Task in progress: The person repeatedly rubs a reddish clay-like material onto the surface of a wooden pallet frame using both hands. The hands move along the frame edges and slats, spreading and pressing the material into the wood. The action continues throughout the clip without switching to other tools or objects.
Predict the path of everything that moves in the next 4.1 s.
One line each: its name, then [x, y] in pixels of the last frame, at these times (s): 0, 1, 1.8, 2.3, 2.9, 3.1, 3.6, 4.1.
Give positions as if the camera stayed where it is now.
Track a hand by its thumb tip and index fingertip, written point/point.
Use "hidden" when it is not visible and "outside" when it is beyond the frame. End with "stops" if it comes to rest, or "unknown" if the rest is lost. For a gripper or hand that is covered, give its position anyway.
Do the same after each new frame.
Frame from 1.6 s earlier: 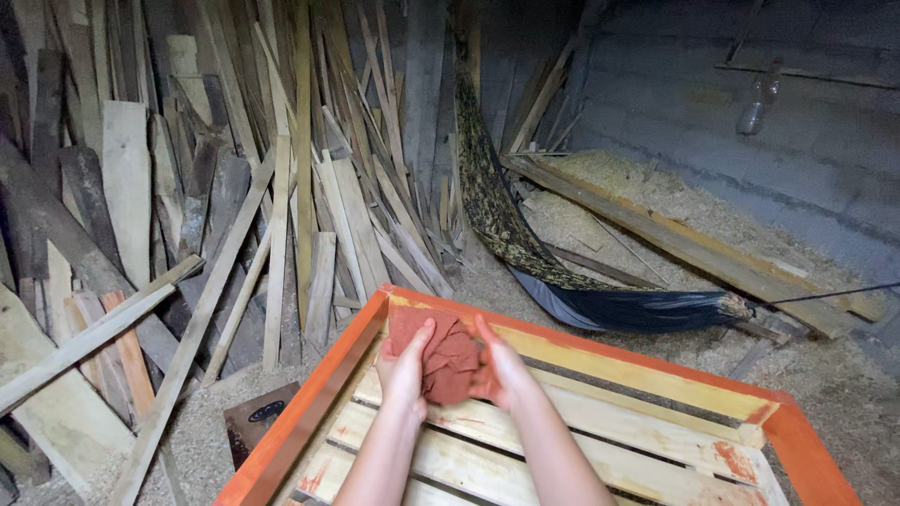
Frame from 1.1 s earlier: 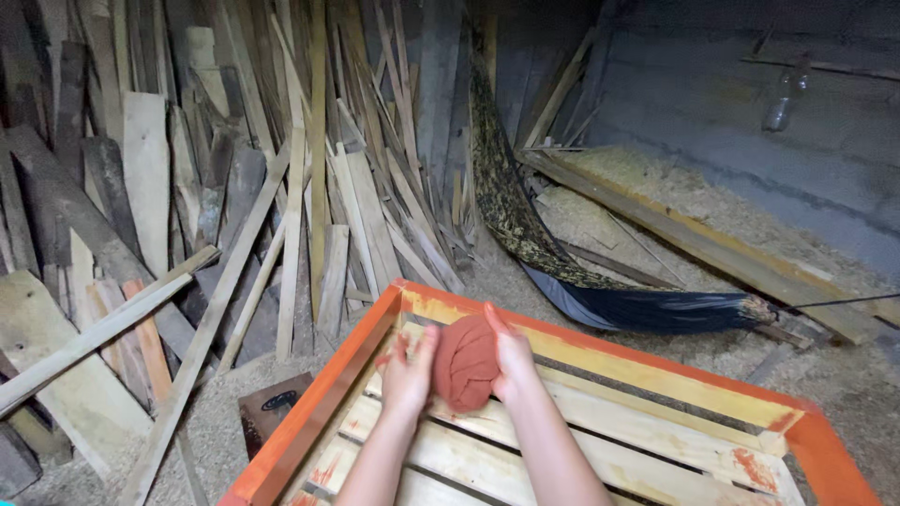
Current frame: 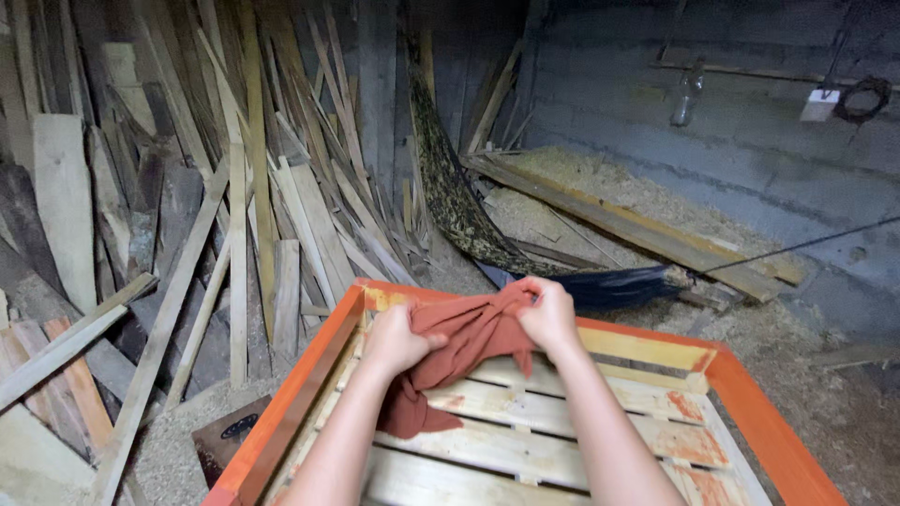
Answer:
reddish-brown cloth rag: [453, 344] [420, 372] [450, 340] [455, 322] [468, 312] [466, 368] [458, 417] [461, 439]
left hand: [439, 338]/[424, 316] [379, 309]/[392, 303] [364, 273]/[360, 272] [383, 261]/[354, 263] [389, 267]/[381, 255] [395, 332]/[385, 328] [381, 403]/[375, 406] [376, 418]/[364, 421]
right hand: [513, 306]/[512, 290] [472, 336]/[460, 324] [522, 295]/[524, 265] [542, 271]/[544, 254] [553, 286]/[555, 268] [558, 363]/[556, 353] [551, 446]/[554, 444] [541, 435]/[542, 424]

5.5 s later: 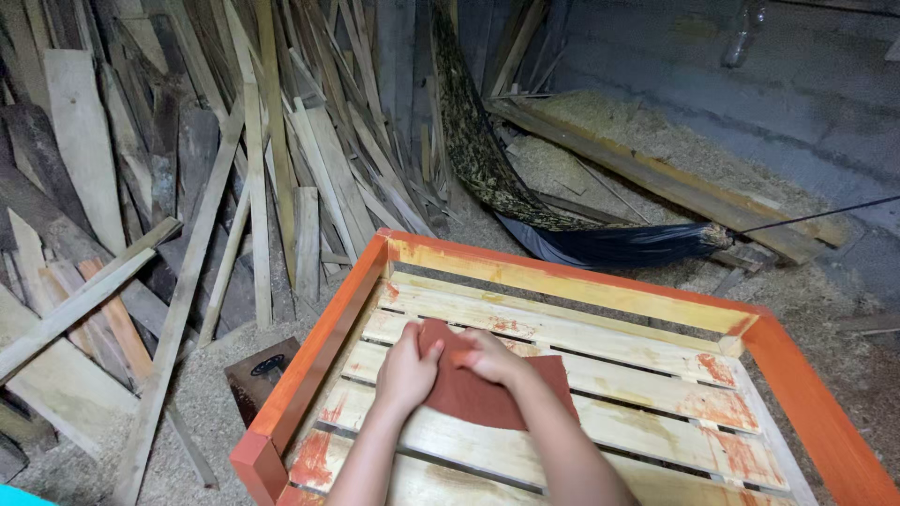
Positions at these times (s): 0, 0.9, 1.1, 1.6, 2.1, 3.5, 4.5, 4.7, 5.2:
reddish-brown cloth rag: [478, 382] [481, 282] [471, 368] [462, 379] [460, 371] [469, 350] [457, 325] [451, 326] [410, 260]
left hand: [440, 341]/[420, 330] [462, 287]/[456, 263] [456, 368]/[450, 346] [430, 380]/[417, 368] [432, 371]/[425, 365] [460, 332]/[451, 307] [448, 292]/[447, 274] [444, 296]/[443, 277] [396, 313]/[390, 300]
right hand: [450, 360]/[449, 334] [503, 295]/[516, 269] [493, 373]/[497, 342] [493, 380]/[489, 366] [456, 425]/[459, 384] [476, 354]/[460, 329] [487, 297]/[448, 303] [475, 308]/[440, 304] [428, 287]/[407, 270]

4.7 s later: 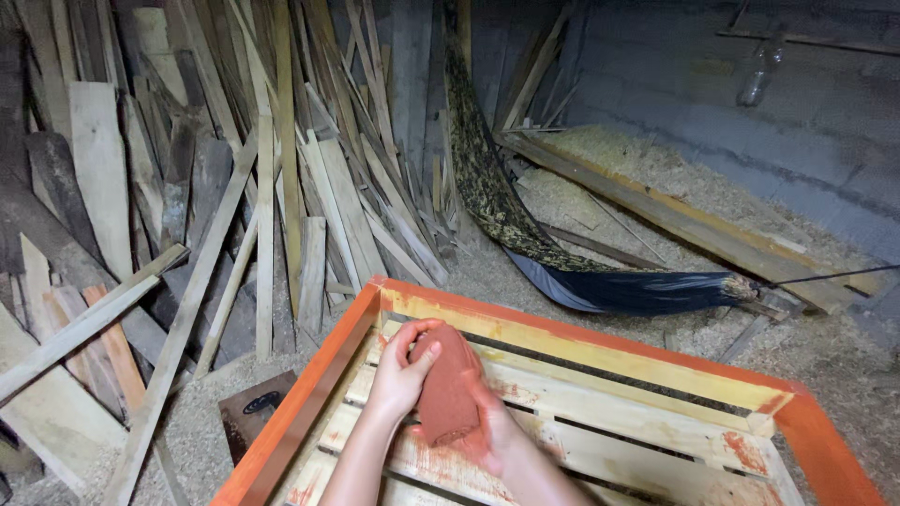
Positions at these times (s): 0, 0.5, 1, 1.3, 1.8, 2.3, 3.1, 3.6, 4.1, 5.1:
reddish-brown cloth rag: [447, 384] [409, 307] [437, 322] [412, 313] [458, 329] [455, 330] [409, 322] [480, 339] [395, 306] [400, 299]
left hand: [442, 349]/[441, 327] [391, 364]/[386, 349] [382, 379]/[385, 355] [386, 378]/[386, 356] [389, 373]/[390, 352] [401, 371]/[405, 348] [401, 376]/[388, 340] [383, 362]/[370, 313] [372, 361]/[357, 318] [372, 357]/[357, 317]
right hand: [473, 368]/[437, 358] [426, 336]/[404, 318] [451, 359]/[432, 337] [427, 344]/[412, 324] [465, 355]/[445, 335] [470, 362]/[455, 343] [426, 353]/[417, 340] [486, 367]/[467, 348] [394, 328]/[385, 312] [401, 327]/[386, 300]

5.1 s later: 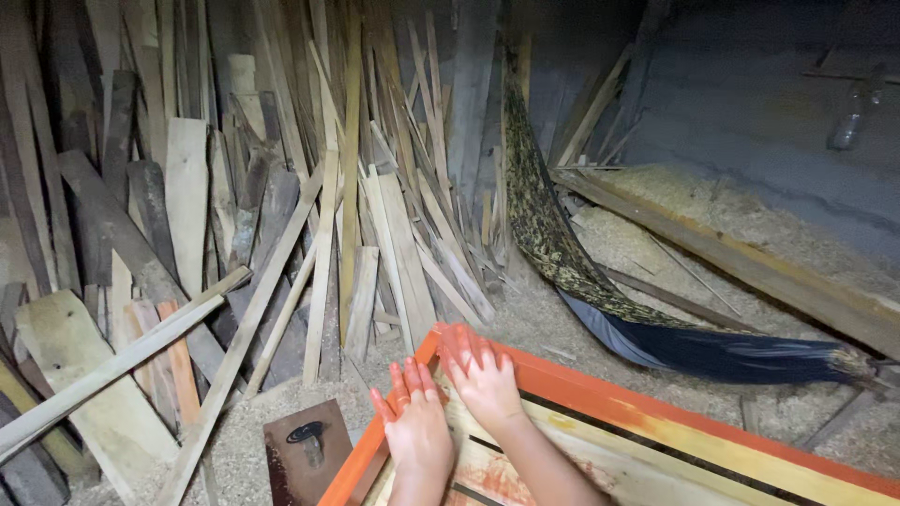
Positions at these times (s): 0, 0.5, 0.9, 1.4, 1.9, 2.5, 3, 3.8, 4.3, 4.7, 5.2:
reddish-brown cloth rag: [460, 347] [476, 377] [463, 349] [506, 368] [499, 419] [472, 372] [446, 347] [450, 358] [450, 359] [454, 343] [466, 346]
left hand: [429, 408]/[415, 363] [431, 410]/[419, 362] [429, 404]/[420, 359] [440, 395]/[427, 347] [478, 395]/[484, 384] [443, 394]/[426, 364] [422, 388]/[409, 365] [423, 397]/[408, 360] stops
right hand: [459, 378]/[446, 348] [481, 404]/[471, 388] [463, 375]/[459, 358] [519, 399]/[507, 374] [518, 385]/[491, 391] [457, 368]/[488, 351] [438, 368]/[464, 344] [448, 363]/[463, 348] [450, 368]/[461, 353] [453, 343]/[472, 328] [460, 340]/[482, 323]

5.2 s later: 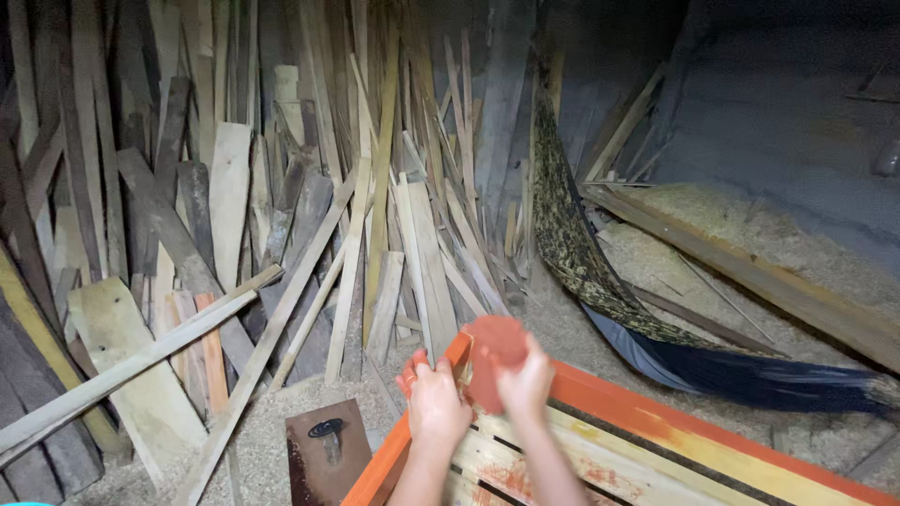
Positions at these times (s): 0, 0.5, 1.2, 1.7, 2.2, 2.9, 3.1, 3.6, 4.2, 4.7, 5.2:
reddish-brown cloth rag: [494, 354] [478, 371] [454, 322] [462, 339] [486, 357] [488, 366] [471, 364] [484, 383] [645, 463] [477, 381] [609, 441]
left hand: [455, 401]/[442, 362] [454, 397]/[444, 364] [463, 380]/[440, 345] [461, 389]/[429, 342] [459, 386]/[427, 341] [474, 459]/[469, 402] [461, 476]/[463, 431] [463, 478]/[468, 440] [548, 488]/[546, 458] [476, 453]/[474, 421] [518, 464]/[515, 419]
right hand: [488, 349]/[510, 333] [477, 379]/[483, 363] [465, 318]/[458, 315] [478, 344]/[467, 324] [508, 354]/[488, 345] [486, 373]/[502, 349] [470, 376]/[488, 353] [493, 400]/[506, 374] [661, 481]/[683, 453] [496, 394]/[492, 380] [625, 480]/[626, 452]

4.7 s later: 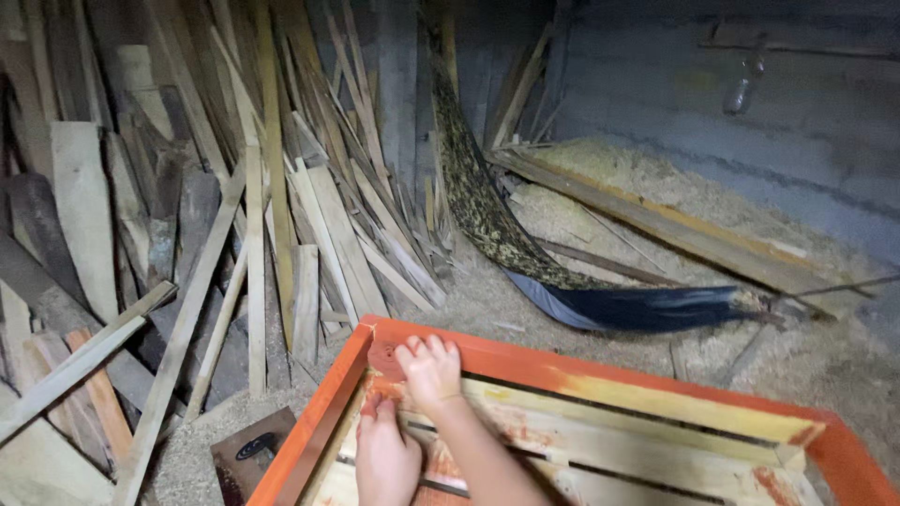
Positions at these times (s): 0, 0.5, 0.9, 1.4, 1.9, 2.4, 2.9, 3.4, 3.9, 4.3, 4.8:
reddish-brown cloth rag: [391, 358] [522, 386] [400, 358] [519, 386] [423, 361] [683, 419] [620, 404] [503, 386] [629, 416] [453, 376] [576, 408]
left hand: [398, 429]/[393, 398] [440, 429]/[433, 386] [387, 439]/[380, 403] [438, 431]/[421, 377] [414, 427]/[403, 383] [542, 441]/[527, 384] [527, 439]/[496, 384] [484, 436]/[456, 389] [525, 436]/[501, 385] [433, 445]/[408, 400] [528, 432]/[506, 385]
right hand: [412, 367]/[405, 354] [540, 418]/[536, 393] [417, 376]/[414, 354] [534, 406]/[534, 373] [437, 370]/[436, 339] [709, 439]/[730, 395] [637, 427]/[639, 393] [517, 400]/[514, 373] [650, 444]/[642, 410] [466, 379]/[461, 371] [592, 429]/[600, 386]

